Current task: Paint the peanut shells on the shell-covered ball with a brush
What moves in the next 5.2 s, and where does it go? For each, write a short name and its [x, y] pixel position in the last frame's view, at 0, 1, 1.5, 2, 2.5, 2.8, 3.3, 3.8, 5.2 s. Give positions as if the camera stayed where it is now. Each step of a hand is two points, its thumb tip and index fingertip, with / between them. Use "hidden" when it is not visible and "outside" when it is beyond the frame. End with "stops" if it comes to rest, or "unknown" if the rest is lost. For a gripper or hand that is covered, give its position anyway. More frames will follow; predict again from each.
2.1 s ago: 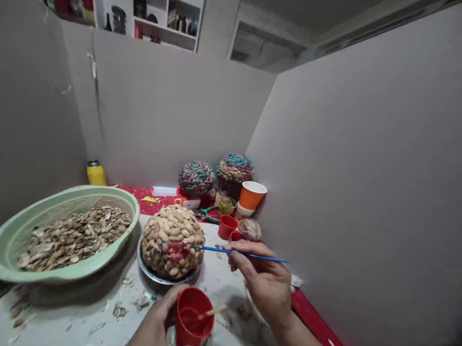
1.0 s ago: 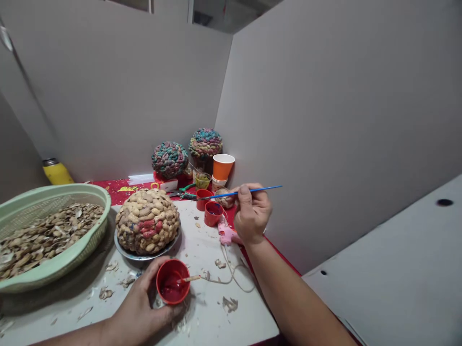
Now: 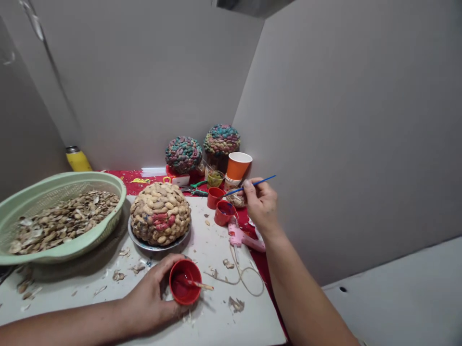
blue paintbrush: [248, 186] [244, 191] [222, 244] [199, 274] [204, 269] [203, 256] [203, 253] [207, 247] [195, 243]
red cup of red paint with a stick: [186, 283] [187, 281] [186, 275] [184, 273] [182, 272] [180, 271] [175, 273] [176, 272] [149, 264]
left hand: [195, 301]/[193, 267] [196, 302]/[194, 270] [190, 298]/[189, 262] [190, 300]/[186, 262] [189, 294]/[185, 257] [187, 296]/[182, 256] [190, 303]/[184, 260] [188, 296]/[183, 255] [161, 283]/[147, 247]
right hand: [244, 179]/[243, 187] [244, 183]/[241, 190] [224, 238]/[220, 243] [193, 277]/[191, 285] [198, 272]/[197, 280] [201, 255]/[202, 260] [198, 251]/[200, 255] [202, 243]/[201, 253] [195, 237]/[192, 243]

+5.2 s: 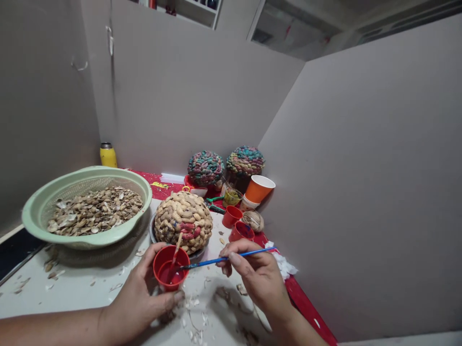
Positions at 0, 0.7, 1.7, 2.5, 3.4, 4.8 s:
blue paintbrush: [227, 259] [225, 224] [215, 235] [216, 247] [220, 258] [226, 291]
red cup of red paint with a stick: [171, 268] [175, 281] [179, 282] [178, 281] [180, 284] [177, 283]
left hand: [181, 292]/[170, 251] [175, 306]/[173, 262] [175, 306]/[175, 260] [174, 304]/[178, 262] [177, 308]/[178, 263] [180, 299]/[178, 259]
right hand: [229, 253]/[222, 258] [221, 221]/[218, 223] [207, 235]/[198, 230] [212, 247]/[199, 241] [217, 258]/[203, 252] [215, 293]/[208, 295]

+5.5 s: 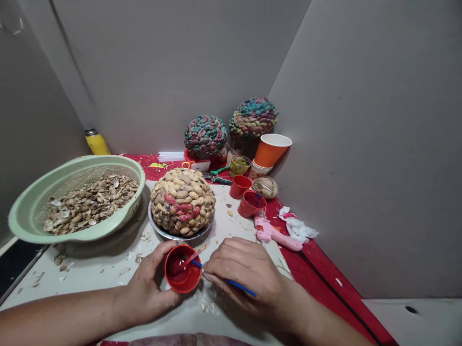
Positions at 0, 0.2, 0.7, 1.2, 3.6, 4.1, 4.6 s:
blue paintbrush: [218, 277] [213, 278] [219, 245] [209, 241] [179, 176] [176, 174] [177, 187]
red cup of red paint with a stick: [183, 269] [183, 268] [179, 262] [177, 260] hidden [193, 256] [190, 257]
left hand: [185, 283]/[183, 247] [190, 285]/[185, 248] [187, 283]/[179, 244] [182, 280]/[174, 239] unknown
right hand: [206, 274]/[204, 279] [203, 280]/[199, 283] [217, 238]/[215, 247] [215, 230]/[209, 238] [169, 173]/[180, 185] [166, 173]/[176, 186] [168, 191]/[160, 197]

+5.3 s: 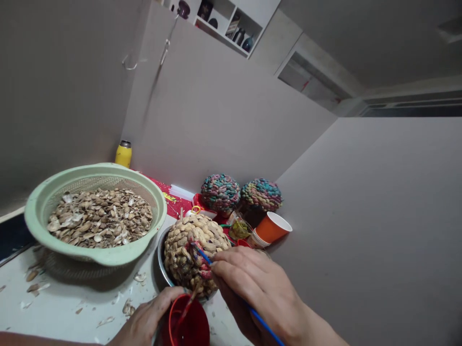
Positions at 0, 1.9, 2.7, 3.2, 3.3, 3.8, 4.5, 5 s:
blue paintbrush: [235, 291] [237, 222] [241, 240] [240, 224] [242, 227] [242, 237] [246, 249] [356, 303]
red cup of red paint with a stick: [188, 323] hidden [189, 329] [189, 328] [190, 329] [189, 326] [189, 329] [184, 338]
right hand: [226, 280]/[208, 273] [227, 220]/[223, 229] [228, 238]/[223, 244] [229, 224]/[225, 232] [229, 225]/[225, 231] [229, 236]/[224, 242] [232, 245]/[227, 252] [316, 282]/[310, 274]

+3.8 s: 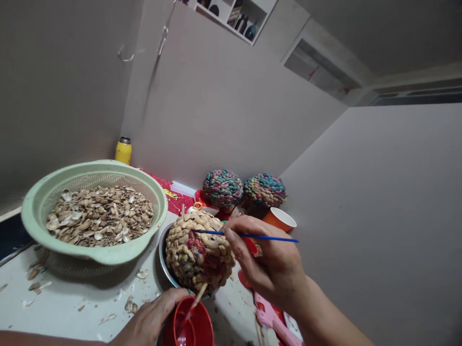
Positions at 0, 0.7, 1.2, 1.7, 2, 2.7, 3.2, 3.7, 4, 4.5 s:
blue paintbrush: [245, 235] [252, 249] [414, 328] [364, 310] [309, 280] [291, 270] [339, 292] [347, 299] [352, 304] [371, 331]
red cup of red paint with a stick: [192, 324] [191, 327] [188, 338] [232, 343] [250, 309] [239, 271] [248, 260] [251, 260] [256, 265] [263, 269]
red cup of blue paint: [245, 278] [245, 278] [245, 278] [245, 278] [303, 298] [293, 283] [353, 308] [356, 314] [348, 317] [332, 326]
left hand: outside/[194, 301] outside/[198, 302] outside/[192, 306] outside/[232, 314] [262, 336]/[251, 292] [250, 273]/[244, 261] [259, 262]/[251, 249] [261, 260]/[254, 246] [266, 264]/[258, 249] [290, 326]/[288, 273]
right hand: [232, 234]/[227, 240] [235, 244]/[230, 251] [326, 283]/[320, 275] [318, 283]/[315, 269] [264, 270]/[284, 251] [255, 268]/[271, 246] [284, 276]/[308, 256] [285, 284]/[310, 261] [283, 292]/[308, 263] [290, 320]/[307, 272]

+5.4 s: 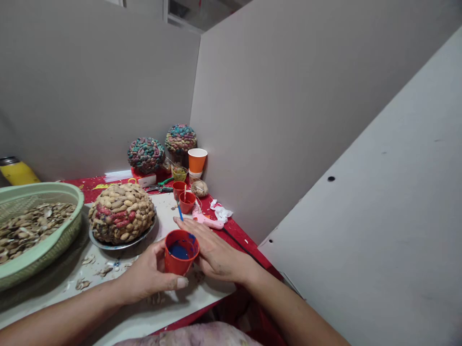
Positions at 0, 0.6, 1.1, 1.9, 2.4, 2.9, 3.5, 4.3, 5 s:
blue paintbrush: [180, 213] [173, 212] [173, 212] [173, 212] [173, 212] [173, 212] [173, 212] [173, 212] [193, 231]
pink glue gun: [206, 220] [206, 220] [204, 217] [237, 199] [230, 199] [230, 201] [229, 201] [217, 219] [220, 228]
left hand: [190, 284]/[193, 249] [186, 280]/[186, 249] [184, 273]/[184, 245] [184, 282]/[188, 245] [183, 282]/[189, 245] [183, 282]/[190, 246] [183, 281]/[190, 244] [187, 284]/[192, 248] [180, 295]/[187, 250]
right hand: [195, 252]/[176, 221] [207, 223]/[202, 211] [209, 223]/[203, 214] [237, 209]/[236, 205] [231, 215]/[228, 207] [228, 223]/[225, 208] [231, 219]/[229, 202] [222, 225]/[212, 212] [196, 228]/[185, 224]

